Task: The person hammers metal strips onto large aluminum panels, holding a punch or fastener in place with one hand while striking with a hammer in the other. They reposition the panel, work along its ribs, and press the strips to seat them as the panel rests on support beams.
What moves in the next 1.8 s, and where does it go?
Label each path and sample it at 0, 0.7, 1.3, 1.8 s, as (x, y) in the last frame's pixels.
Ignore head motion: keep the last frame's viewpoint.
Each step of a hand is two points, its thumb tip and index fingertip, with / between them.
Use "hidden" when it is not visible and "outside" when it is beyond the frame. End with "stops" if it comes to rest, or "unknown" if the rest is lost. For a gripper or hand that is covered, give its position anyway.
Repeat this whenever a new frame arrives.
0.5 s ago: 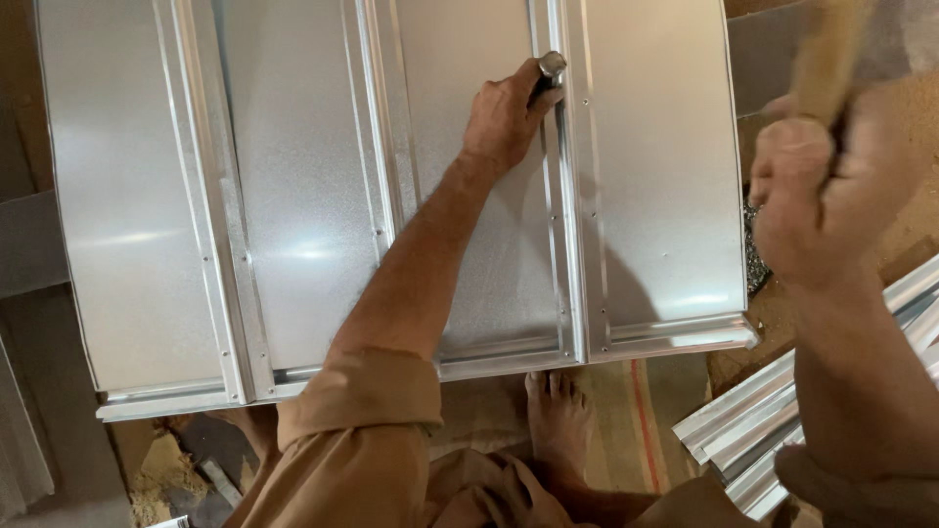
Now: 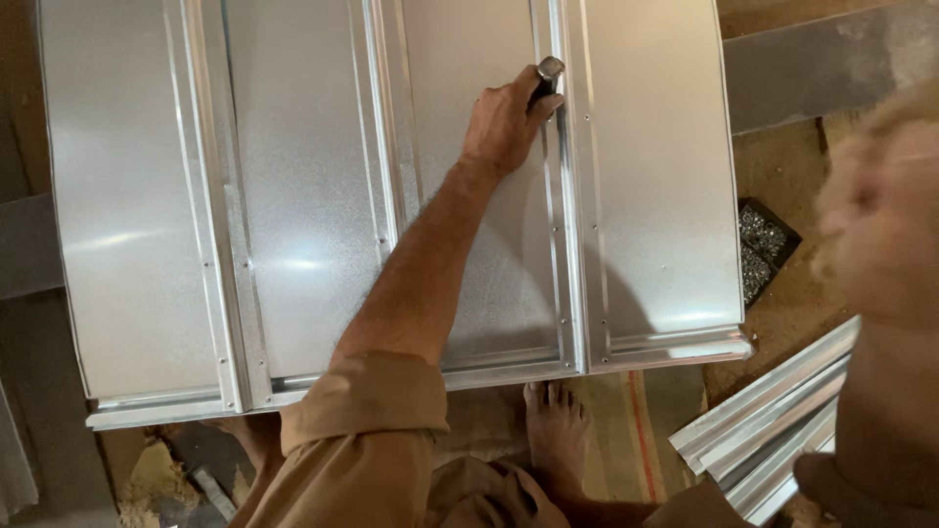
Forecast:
wooden-handled hammer: (907, 111) (818, 81) (539, 403) (563, 398)
large curved ribbed aluminum panel: (399, 191) (399, 191) (406, 181) (452, 184)
left hand: (558, 96)/(541, 91) (560, 108)/(547, 94) (398, 360)/(405, 311) (438, 351)/(456, 323)
right hand: (836, 162)/(812, 179) (709, 171)/(699, 192) (590, 403)/(582, 404) (587, 367)/(590, 371)

